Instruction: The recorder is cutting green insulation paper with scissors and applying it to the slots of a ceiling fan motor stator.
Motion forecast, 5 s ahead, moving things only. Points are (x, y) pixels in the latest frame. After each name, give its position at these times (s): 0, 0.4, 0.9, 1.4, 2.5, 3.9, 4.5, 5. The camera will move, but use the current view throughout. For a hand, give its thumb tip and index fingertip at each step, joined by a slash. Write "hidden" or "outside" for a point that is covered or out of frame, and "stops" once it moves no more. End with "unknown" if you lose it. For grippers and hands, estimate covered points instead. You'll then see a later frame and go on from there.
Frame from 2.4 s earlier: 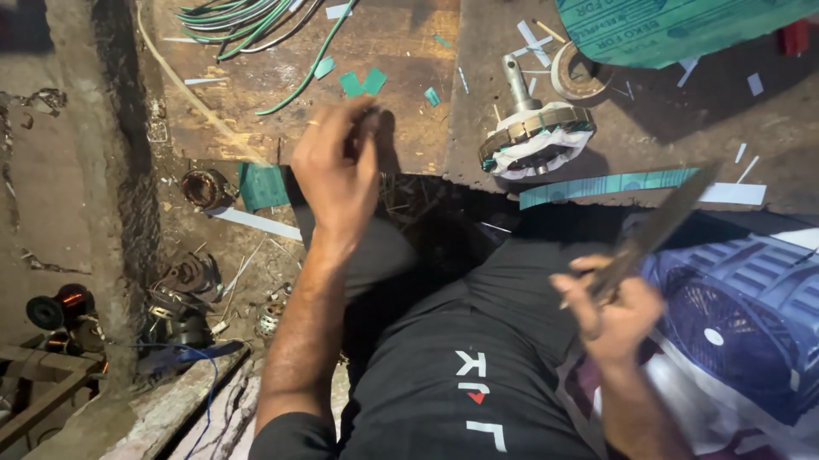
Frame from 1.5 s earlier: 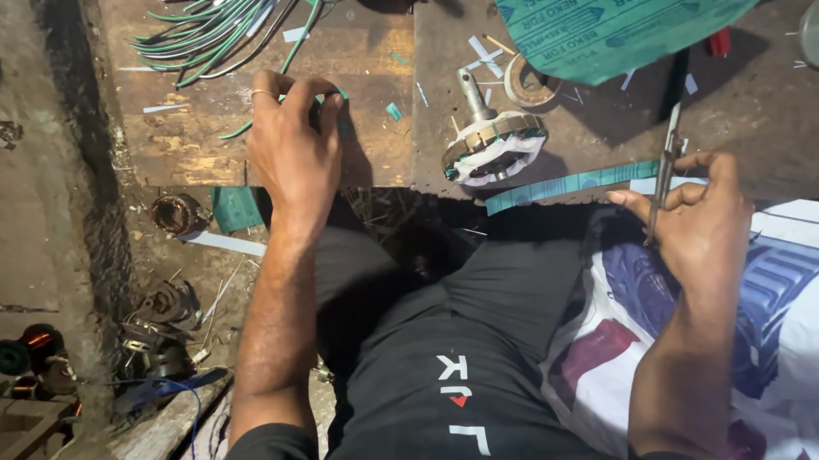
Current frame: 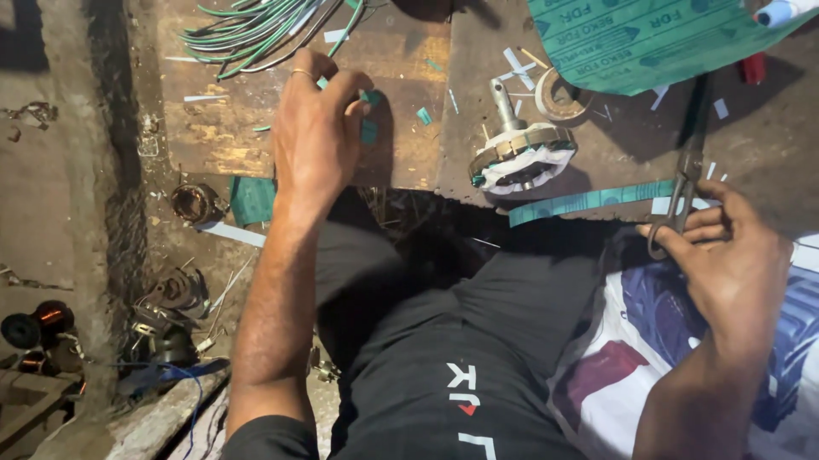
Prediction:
large metal scissors: (687, 172) (694, 166) (550, 270) (520, 277) (521, 276) (676, 158) stops
fan motor stator with shaft: (521, 153) (521, 153) (521, 153) (521, 153) (521, 153) (521, 153) (521, 153) (537, 171)
small green insulation paper piece: (369, 97) (422, 155) (516, 208) (521, 204) (527, 205) (541, 240) (561, 224) (555, 188)
left hand: (362, 105)/(363, 78) (417, 160)/(415, 143) (511, 221)/(519, 194) (518, 218)/(527, 191) (526, 217)/(533, 191) (529, 245)/(532, 231) (536, 188)/(534, 173) (531, 167)/(541, 150)
right hand: (657, 233)/(698, 193) (666, 228)/(712, 185) (504, 312)/(511, 310) (475, 321)/(487, 301) (480, 318)/(498, 302) (535, 254)/(569, 225) (560, 228)/(591, 211) (558, 191)/(582, 180)

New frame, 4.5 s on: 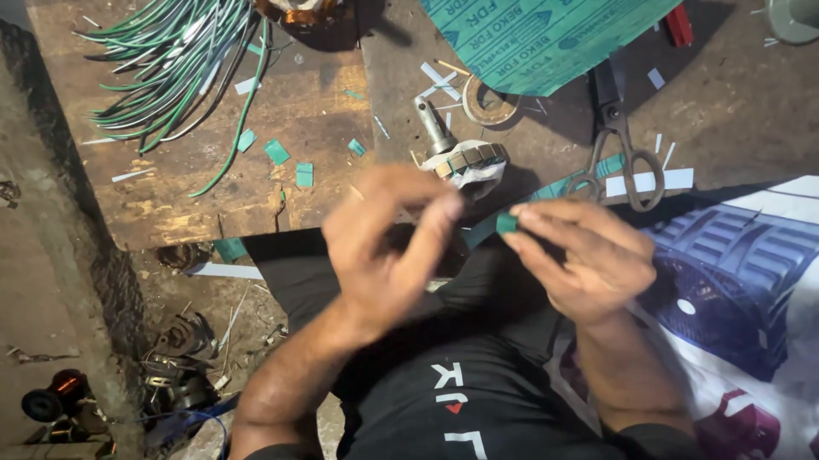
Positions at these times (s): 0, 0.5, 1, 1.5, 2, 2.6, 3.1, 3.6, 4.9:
fan motor stator with shaft: (463, 166) (470, 175) (462, 187) (465, 185) (469, 190) (470, 199) (474, 206) (471, 206) (467, 218)
small green insulation paper piece: (507, 224) (492, 188) (484, 194) (479, 195) (481, 203) (483, 217) (483, 222) hidden hidden
left hand: (458, 203)/(452, 188) (455, 177)/(464, 157) (458, 204)/(457, 175) (461, 208)/(458, 178) (451, 198)/(464, 177) (477, 228)/(471, 190) (476, 230)/(471, 196) (476, 231)/(470, 198) (468, 242)/(465, 210)
right hand: (505, 229)/(527, 210) (495, 192)/(510, 181) (486, 196)/(497, 184) (484, 197)/(501, 184) (490, 203)/(513, 172) (491, 218)/(492, 179) (490, 227)/(490, 185) (490, 227)/(490, 188) (487, 240)/(487, 201)

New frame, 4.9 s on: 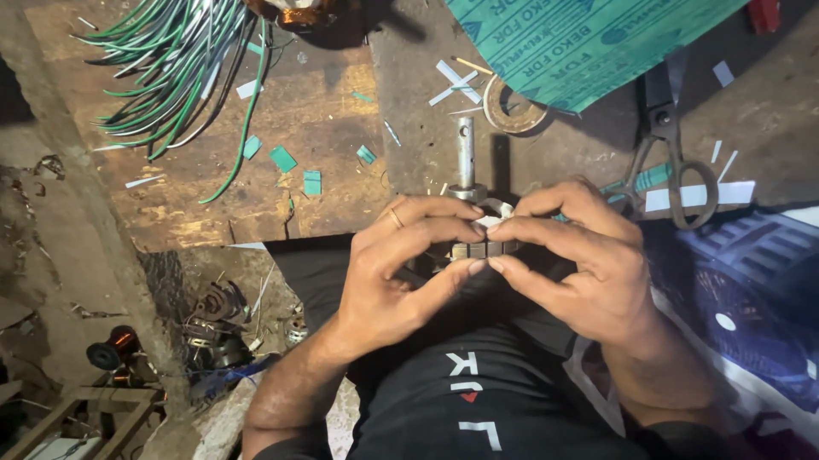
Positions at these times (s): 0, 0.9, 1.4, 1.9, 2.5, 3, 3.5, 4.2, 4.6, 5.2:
large metal scissors: (663, 134) (663, 134) (663, 134) (663, 134) (663, 134) (670, 100) (668, 110) (679, 84) (719, 105) (536, 264)
fan motor stator with shaft: (473, 243) (476, 242) (476, 238) (479, 193) (457, 180) stops
small green insulation paper piece: (283, 158) (283, 158) (283, 158) (283, 158) (283, 158) (283, 158) (270, 139) (304, 193) (427, 242) (484, 245)
left hand: (473, 268)/(471, 236) (480, 266)/(475, 231) (476, 264)/(474, 225) (464, 204)/(465, 169) (393, 171)/(395, 145) (295, 166)/(285, 144) (290, 159)/(268, 135) (321, 195)/(306, 172) (421, 235)/(435, 206) (482, 242)/(491, 210)
right hand: (497, 260)/(497, 224) (497, 256)/(498, 221) (501, 246)/(504, 212) (502, 201)/(501, 159) (633, 186)/(645, 172) (659, 195)/(675, 165) (658, 193)/(688, 140) (679, 174)/(718, 128) (701, 183)/(738, 129) (502, 301)/(513, 292)

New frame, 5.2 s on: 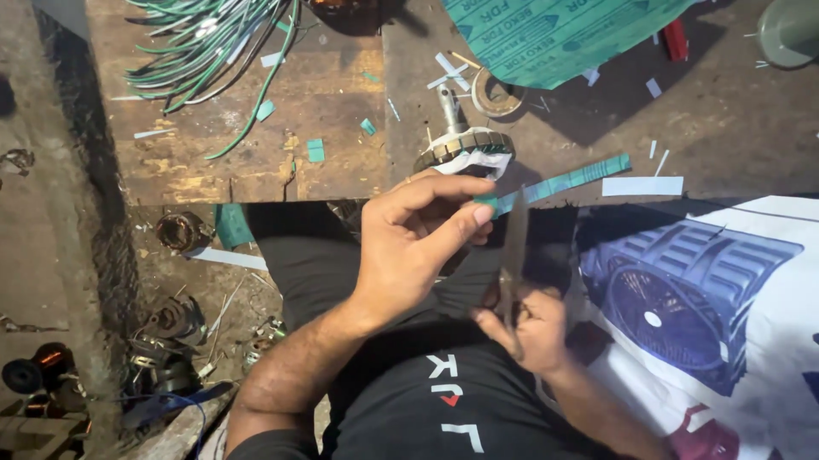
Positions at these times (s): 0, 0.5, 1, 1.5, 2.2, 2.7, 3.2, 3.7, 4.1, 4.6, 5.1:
large metal scissors: (512, 262) (495, 267) (496, 266) (500, 265) (620, 118) stops
fan motor stator with shaft: (465, 153) (465, 153) (465, 153) (465, 153) (465, 153) (465, 153) (473, 164) (482, 166) (486, 167) (493, 169) (494, 173)
small green insulation paper piece: (486, 204) (487, 200) (487, 197) (488, 195) (487, 236) (489, 239) (488, 190) (492, 178) (498, 175) (498, 181) (508, 185)
left hand: (480, 213)/(487, 188) (480, 211)/(486, 184) (481, 210)/(487, 184) (483, 211)/(490, 182) (477, 244)/(478, 228) (479, 253)/(480, 237) (440, 172)/(456, 149) (468, 186)/(479, 157) (473, 193)/(482, 161) (472, 190)/(488, 160) (480, 185)/(500, 162)
right hand: (478, 308)/(488, 300) (461, 314)/(474, 291) (463, 313)/(476, 292) (465, 309)/(482, 297) (547, 224)/(569, 196) (485, 253)/(502, 229) (491, 198)/(511, 183) (493, 183)/(506, 175) (497, 182)/(515, 176) (494, 191)/(513, 178) (511, 197)/(534, 160)

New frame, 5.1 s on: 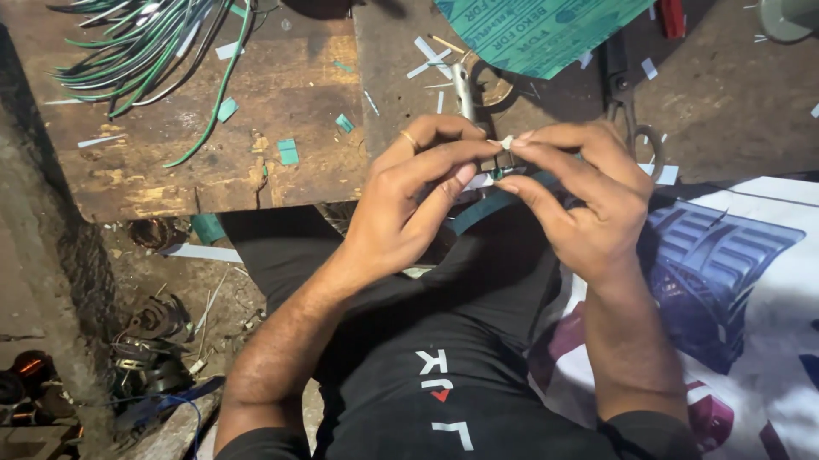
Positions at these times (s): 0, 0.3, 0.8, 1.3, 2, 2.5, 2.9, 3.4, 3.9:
fan motor stator with shaft: (484, 160) (486, 166) (488, 172) (491, 173) (487, 177) stops
left hand: (468, 173)/(490, 147) (489, 196)/(488, 156) stops
right hand: (503, 183)/(527, 143) (503, 187)/(520, 150) (503, 191)/(512, 155) stops

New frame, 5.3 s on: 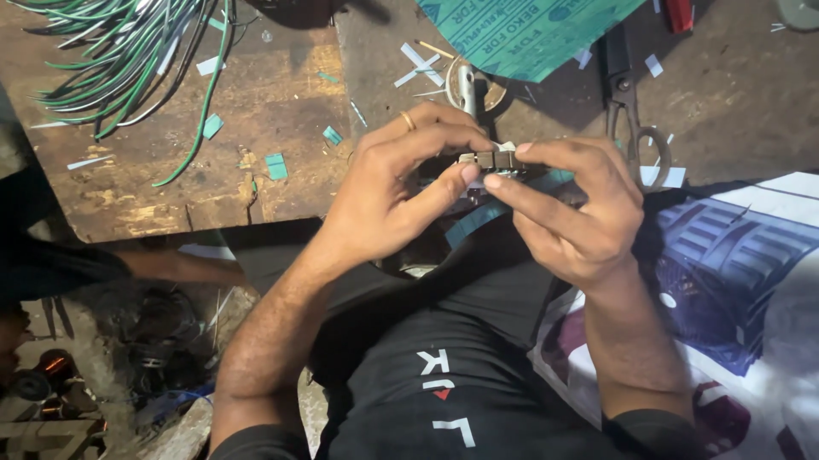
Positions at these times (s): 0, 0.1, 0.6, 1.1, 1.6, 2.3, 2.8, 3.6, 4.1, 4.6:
fan motor stator with shaft: (484, 164) (482, 165) (488, 161) (477, 158) (450, 159) (426, 166) stops
small green insulation paper piece: (276, 166) (276, 166) (276, 166) (276, 166) (276, 166) (294, 150) (297, 151) (447, 248) (445, 254) (455, 252)
left hand: (470, 173)/(482, 145) (474, 174)/(482, 145) (475, 172)/(485, 140) (401, 184)/(405, 158) (414, 193)/(412, 154) (294, 165)/(279, 136) (299, 161)/(280, 142) (437, 270)/(432, 232) (431, 256)/(432, 238) (436, 261)/(438, 242)
right hand: (518, 193)/(496, 179) (517, 190)/(493, 175) (530, 188)/(511, 170) (543, 189)/(545, 155) (520, 196)/(532, 154) (526, 191)/(528, 153) (540, 205)/(544, 183) (466, 252)/(464, 236) (445, 264)/(456, 236) (457, 260)/(470, 243)

